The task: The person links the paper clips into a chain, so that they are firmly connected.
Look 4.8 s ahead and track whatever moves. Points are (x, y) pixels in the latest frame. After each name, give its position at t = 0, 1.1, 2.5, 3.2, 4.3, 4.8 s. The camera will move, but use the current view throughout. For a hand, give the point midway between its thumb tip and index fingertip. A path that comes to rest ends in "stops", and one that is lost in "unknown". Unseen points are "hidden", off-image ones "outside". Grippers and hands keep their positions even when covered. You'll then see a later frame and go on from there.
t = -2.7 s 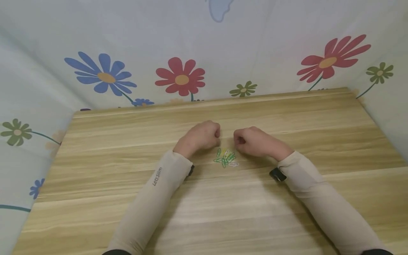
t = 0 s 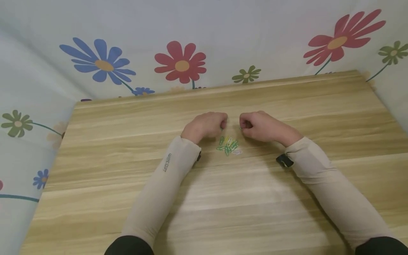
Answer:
white paper clip: (224, 132) (222, 122) (219, 96) (221, 99) (222, 103) (208, 95)
green paper clip: hidden (240, 123) (222, 94) (225, 94) (227, 97) (213, 91)
left hand: (215, 129) (214, 122) (217, 94) (218, 96) (216, 105) (204, 100)
right hand: (239, 130) (238, 123) (223, 98) (227, 94) (224, 96) (224, 103)

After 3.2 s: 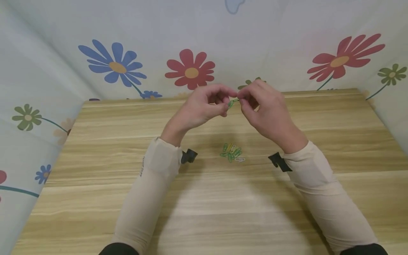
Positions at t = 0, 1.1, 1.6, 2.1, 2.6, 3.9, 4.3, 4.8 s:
white paper clip: (229, 105) (231, 109) (217, 100) hidden hidden hidden hidden hidden
green paper clip: (235, 101) (236, 103) (223, 97) (217, 91) (219, 92) (219, 91) (225, 96) (228, 99)
left hand: (227, 102) (225, 110) (213, 105) (205, 99) (207, 100) (207, 99) (212, 104) (213, 104)
right hand: (236, 100) (234, 103) (231, 110) (221, 142) (221, 145) (237, 132) (234, 115) (238, 107)

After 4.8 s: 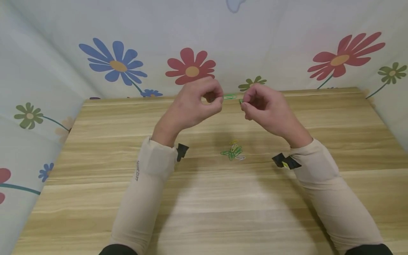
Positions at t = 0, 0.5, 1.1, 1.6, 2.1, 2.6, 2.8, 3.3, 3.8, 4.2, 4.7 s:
white paper clip: hidden hidden hidden hidden hidden hidden hidden hidden hidden (233, 121) (224, 116)
yellow paper clip: (235, 144) (235, 144) (235, 144) (234, 144) (235, 115) (242, 103) (245, 98) (248, 95) (244, 103) (244, 102) (234, 96)
green paper clip: (241, 103) (239, 128) (240, 135) (242, 136) stops
left hand: (214, 103) (219, 101) (218, 101) (214, 97) (217, 99) (223, 102) (223, 103) (224, 104) (238, 110) (234, 112) (224, 107)
right hand: (239, 106) (238, 127) (234, 135) (232, 140) (233, 117) (241, 101) (244, 98) (251, 93) (246, 99) (246, 101) (240, 106)

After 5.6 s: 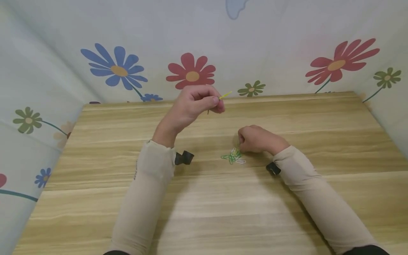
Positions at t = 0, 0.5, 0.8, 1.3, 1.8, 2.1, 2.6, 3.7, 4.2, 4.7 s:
white paper clip: (208, 111) hidden hidden hidden hidden hidden (247, 134) hidden hidden (201, 110)
green paper clip: hidden hidden hidden hidden hidden hidden (243, 127) hidden hidden (201, 104)
yellow paper clip: (226, 95) (229, 99) (235, 102) (237, 107) (235, 106) (232, 103) (240, 116) hidden hidden hidden
green paper clip: (241, 141) (238, 133) (246, 109) (248, 101) (243, 104) (245, 104) (246, 110) (227, 97) (225, 92) (216, 80)
left hand: (216, 104) (218, 107) (222, 110) (223, 113) (223, 111) (220, 110) (236, 123) (212, 105) (210, 101) (204, 93)
right hand: (240, 145) (239, 135) (242, 110) (245, 104) (241, 108) (243, 106) (244, 107) (230, 133) (232, 150) (239, 148)

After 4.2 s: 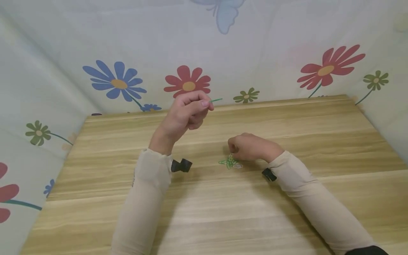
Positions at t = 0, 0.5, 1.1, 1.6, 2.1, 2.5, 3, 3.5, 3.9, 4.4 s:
green paper clip: hidden (196, 111) (197, 113) (200, 114) (209, 127) hidden hidden hidden hidden hidden
green paper clip: (217, 100) (208, 89) (207, 89) (213, 92) (224, 106) (232, 116) (234, 114) (233, 117) stops
green paper clip: hidden hidden hidden (239, 151) (235, 126) (240, 118) (239, 112) (238, 116) stops
left hand: (204, 109) (198, 102) (198, 102) (203, 104) (215, 117) (223, 124) (223, 124) (218, 127) stops
right hand: (229, 155) (236, 153) (239, 150) (241, 150) (238, 128) (242, 120) (240, 115) (239, 114) (241, 116) (243, 117)

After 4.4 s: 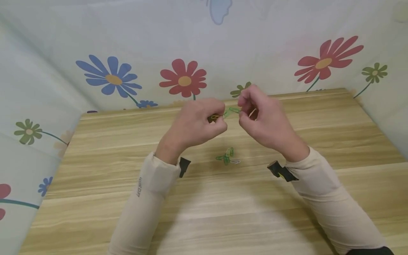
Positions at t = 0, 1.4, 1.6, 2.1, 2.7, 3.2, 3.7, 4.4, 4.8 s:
white paper clip: hidden hidden hidden hidden hidden hidden (229, 147) (190, 127) (185, 126)
yellow paper clip: (215, 117) (220, 119) (216, 116) (214, 115) (213, 112) (223, 122) (232, 132) hidden hidden
green paper clip: (227, 113) (229, 115) (226, 112) (226, 112) (228, 109) (225, 110) (233, 124) hidden hidden
green paper clip: (235, 110) (233, 113) (231, 114) (232, 113) (233, 110) (234, 110) (234, 118) (214, 93) (211, 90)
left hand: (210, 122) (213, 125) (210, 121) (209, 121) (214, 119) (214, 117) (230, 125) (205, 104) (202, 101)
right hand: (238, 111) (237, 115) (235, 115) (235, 114) (229, 110) (235, 115) (233, 120) (225, 134) (224, 151)

